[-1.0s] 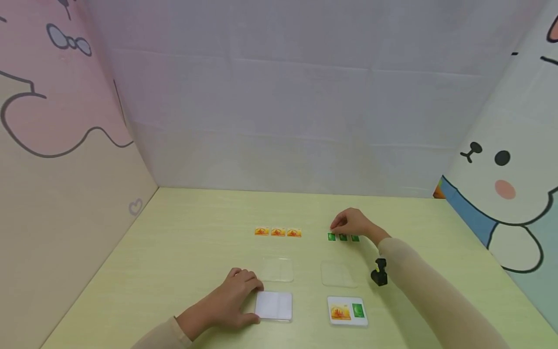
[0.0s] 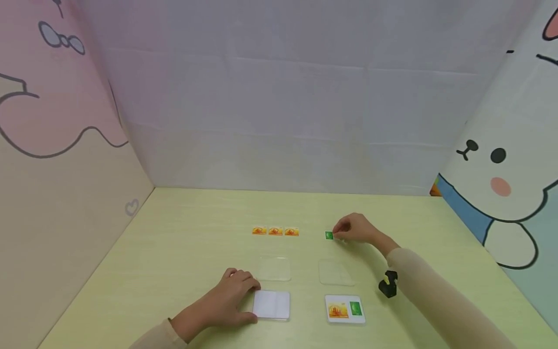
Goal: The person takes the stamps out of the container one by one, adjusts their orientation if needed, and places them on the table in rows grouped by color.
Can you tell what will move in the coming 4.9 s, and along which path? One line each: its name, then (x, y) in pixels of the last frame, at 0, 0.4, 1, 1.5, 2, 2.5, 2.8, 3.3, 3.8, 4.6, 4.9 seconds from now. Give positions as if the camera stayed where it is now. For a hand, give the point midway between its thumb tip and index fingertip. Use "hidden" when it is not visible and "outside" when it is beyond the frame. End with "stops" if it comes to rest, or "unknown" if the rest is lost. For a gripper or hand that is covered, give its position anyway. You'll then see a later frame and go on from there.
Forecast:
left hand: (258, 305) (257, 303) (258, 303) (258, 303) (258, 302) (267, 297) (273, 294) (287, 289) (300, 292) (318, 295) (322, 295)
right hand: (333, 235) (336, 240) (342, 254) (343, 267) (348, 278) (350, 288) (351, 295) (352, 299) (351, 305) (349, 308) (350, 310)

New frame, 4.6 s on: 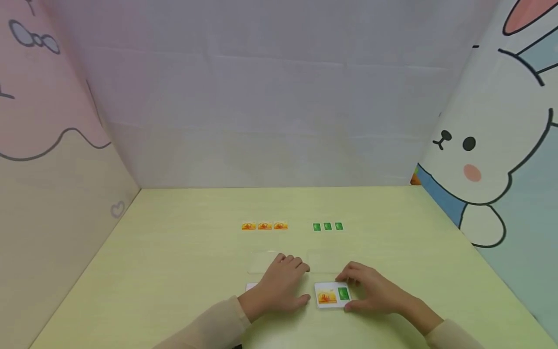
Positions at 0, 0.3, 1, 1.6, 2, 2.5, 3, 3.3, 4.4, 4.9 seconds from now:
left hand: (307, 284) (311, 285) (321, 292) (323, 293) (322, 292) (323, 291) (323, 290) (320, 290) stops

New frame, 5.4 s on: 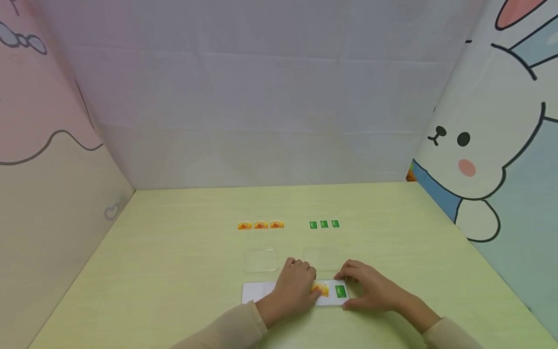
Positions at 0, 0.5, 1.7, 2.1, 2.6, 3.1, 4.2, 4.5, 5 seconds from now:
orange stamp: (320, 290) (320, 290) (318, 289) (319, 289) (319, 284) (317, 276) (312, 277) (310, 276) (308, 273)
left hand: (315, 288) (314, 286) (309, 281) (308, 281) (309, 278) (308, 273) (303, 274) stops

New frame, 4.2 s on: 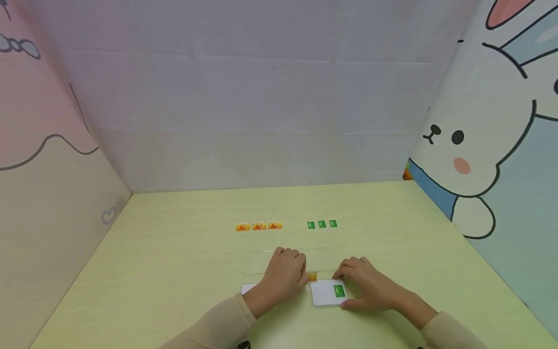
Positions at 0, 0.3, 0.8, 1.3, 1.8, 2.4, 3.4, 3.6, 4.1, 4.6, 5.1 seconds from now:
orange stamp: (310, 276) (308, 276) (306, 273) (300, 272) (293, 274) (284, 271) (270, 268) (268, 266) (260, 265) (255, 264) (250, 261)
left hand: (301, 274) (299, 273) (297, 271) (291, 269) (283, 271) (275, 268) (264, 263) (262, 260) (254, 260) (249, 257) (244, 255)

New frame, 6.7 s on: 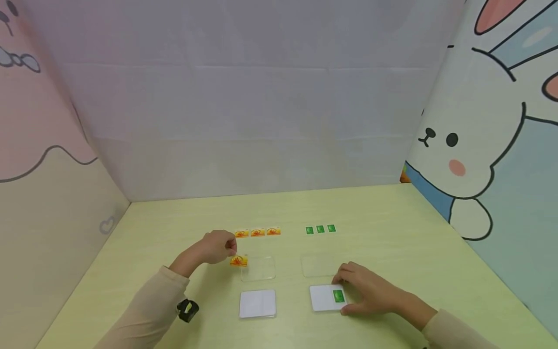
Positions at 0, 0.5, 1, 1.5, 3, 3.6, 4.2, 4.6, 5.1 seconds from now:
orange stamp: (239, 261) (235, 258) (232, 254) (230, 250) (229, 245) (227, 243) stops
left hand: (233, 254) (230, 252) (225, 249) (224, 245) (223, 240) (220, 238) stops

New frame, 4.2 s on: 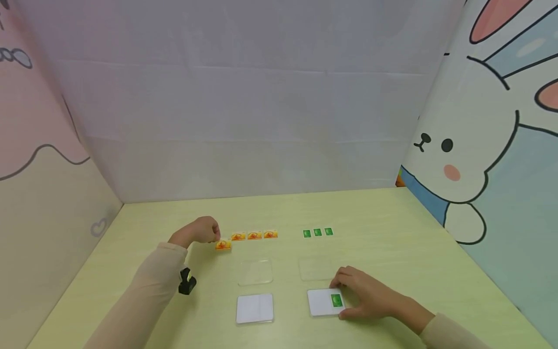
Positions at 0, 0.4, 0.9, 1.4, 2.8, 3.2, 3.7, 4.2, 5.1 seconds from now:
orange stamp: (223, 245) (223, 245) (222, 243) (223, 240) (221, 236) stops

